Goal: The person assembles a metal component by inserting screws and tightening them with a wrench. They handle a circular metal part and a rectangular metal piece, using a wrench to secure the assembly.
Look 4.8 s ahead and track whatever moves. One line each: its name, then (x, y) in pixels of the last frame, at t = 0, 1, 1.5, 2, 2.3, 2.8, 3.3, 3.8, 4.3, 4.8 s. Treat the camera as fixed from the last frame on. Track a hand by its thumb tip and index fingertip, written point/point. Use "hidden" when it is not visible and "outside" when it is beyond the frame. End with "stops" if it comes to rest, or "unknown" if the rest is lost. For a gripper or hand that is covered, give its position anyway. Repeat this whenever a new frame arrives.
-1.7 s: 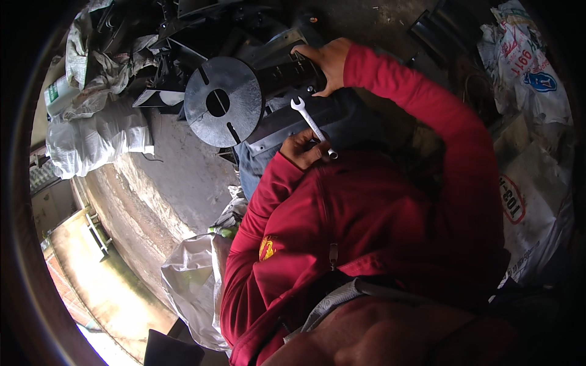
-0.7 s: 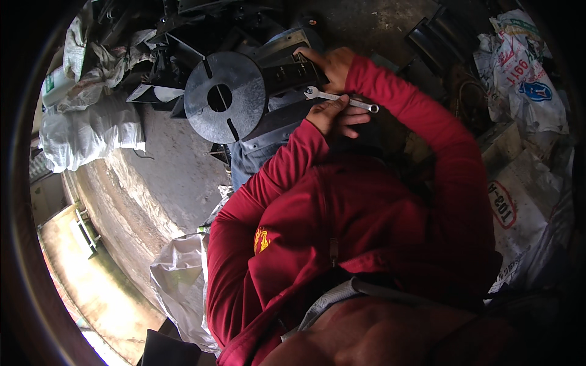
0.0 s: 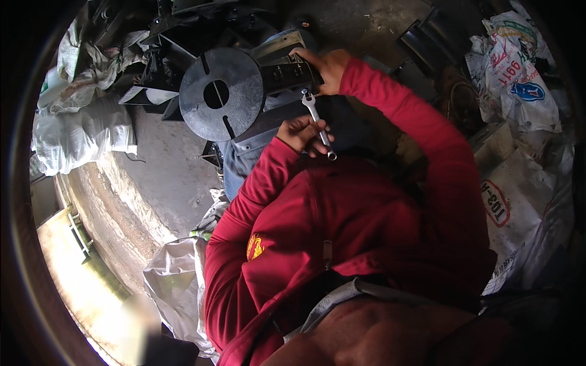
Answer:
black metal assembly with slotted disc: (247, 91) (251, 92) (251, 89) (233, 108) (233, 108) (233, 108) (234, 94) (238, 95) (239, 95) (228, 109)
silver combination wrench: (319, 124) (320, 120) (297, 124) (283, 157) (290, 155) (217, 138) (247, 124) (252, 128) (261, 128) (287, 142)
handful of small silver bolts: hidden hidden hidden (315, 140) (299, 153) hidden hidden hidden hidden hidden
left hand: (321, 121)/(324, 128) (316, 103)/(326, 118) (302, 118)/(308, 129) (293, 158)/(293, 146) (284, 160)/(284, 144) (242, 144)/(236, 132) (247, 119)/(238, 116) (250, 117)/(244, 115) (248, 119)/(249, 113) (287, 148)/(281, 133)
right hand: (307, 90)/(294, 51) (307, 89)/(295, 52) (311, 91)/(297, 47) (322, 100)/(287, 118) (290, 114)/(266, 134) (295, 115)/(284, 119) (266, 101)/(263, 114) (261, 101)/(277, 116) (270, 120)/(259, 109) (274, 107)/(268, 101)

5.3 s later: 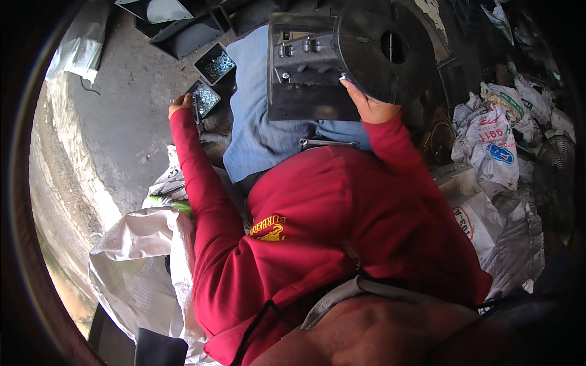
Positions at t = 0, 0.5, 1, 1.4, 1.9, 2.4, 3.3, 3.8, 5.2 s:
dark tubular socket wrench: (196, 107) (188, 104) (188, 88) (313, 104) (312, 99) (312, 98) (307, 96) (294, 90) (291, 106)
left hand: (190, 94)/(187, 97) (194, 113)/(192, 117) (198, 109)/(202, 98) (305, 122)/(307, 102) (300, 115)/(314, 94) (296, 116)/(310, 94) (295, 110)/(310, 90) (284, 109)/(287, 88) (310, 80)/(303, 85)
right hand: (349, 79)/(355, 65) (353, 82)/(356, 76) (340, 83)/(348, 74) (335, 78)/(343, 73) (333, 81)/(339, 75) (341, 100)/(332, 100) (339, 69)/(312, 83) (325, 66)/(310, 84) (351, 27)/(351, 17)

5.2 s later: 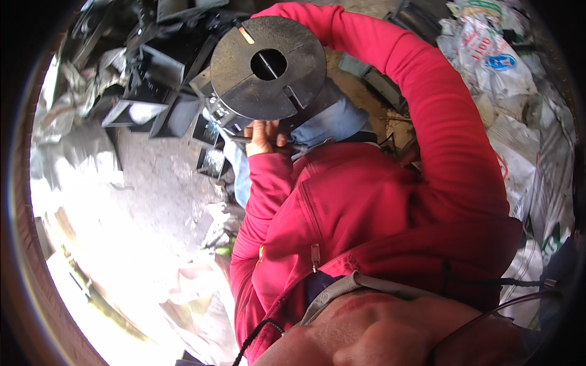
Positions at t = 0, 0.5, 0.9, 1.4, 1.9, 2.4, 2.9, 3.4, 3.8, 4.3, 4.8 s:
black metal assembly with slotted disc: (266, 78) (260, 95) (260, 102) (260, 102) (254, 98) (250, 95) (252, 94) (252, 92) (252, 95) stops
dark tubular socket wrench: (256, 143) (256, 152) (268, 181) (316, 160) (259, 140) (267, 137) (259, 167) (259, 145) (257, 145) (256, 136) (260, 150)
left hand: (257, 116)/(256, 122) (255, 130)/(262, 131) (284, 163)/(276, 153) (315, 162)/(320, 136) (260, 128)/(254, 123) (266, 124)/(263, 116) (269, 178)/(259, 165) (263, 157)/(260, 134) (260, 157)/(255, 133) (256, 155)/(251, 132) (259, 161)/(249, 144)
right hand: (269, 49)/(267, 39) (263, 50)/(260, 40) (349, 70)/(325, 92) (309, 102)/(282, 134) (298, 120)/(293, 113) (276, 120)/(272, 111) (272, 117)/(274, 112) (272, 115)/(277, 110) (273, 115)/(277, 110) (289, 115)/(289, 98) (319, 101)/(291, 64)

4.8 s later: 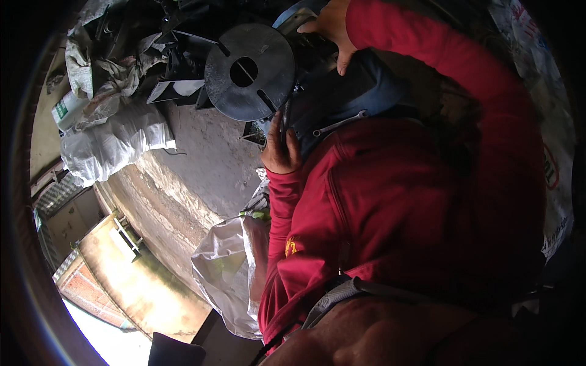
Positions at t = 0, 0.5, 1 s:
dark tubular socket wrench: (285, 122) (291, 104) (281, 106)
left hand: (285, 132)/(273, 116) (288, 125)/(288, 101) (283, 122)/(277, 102)

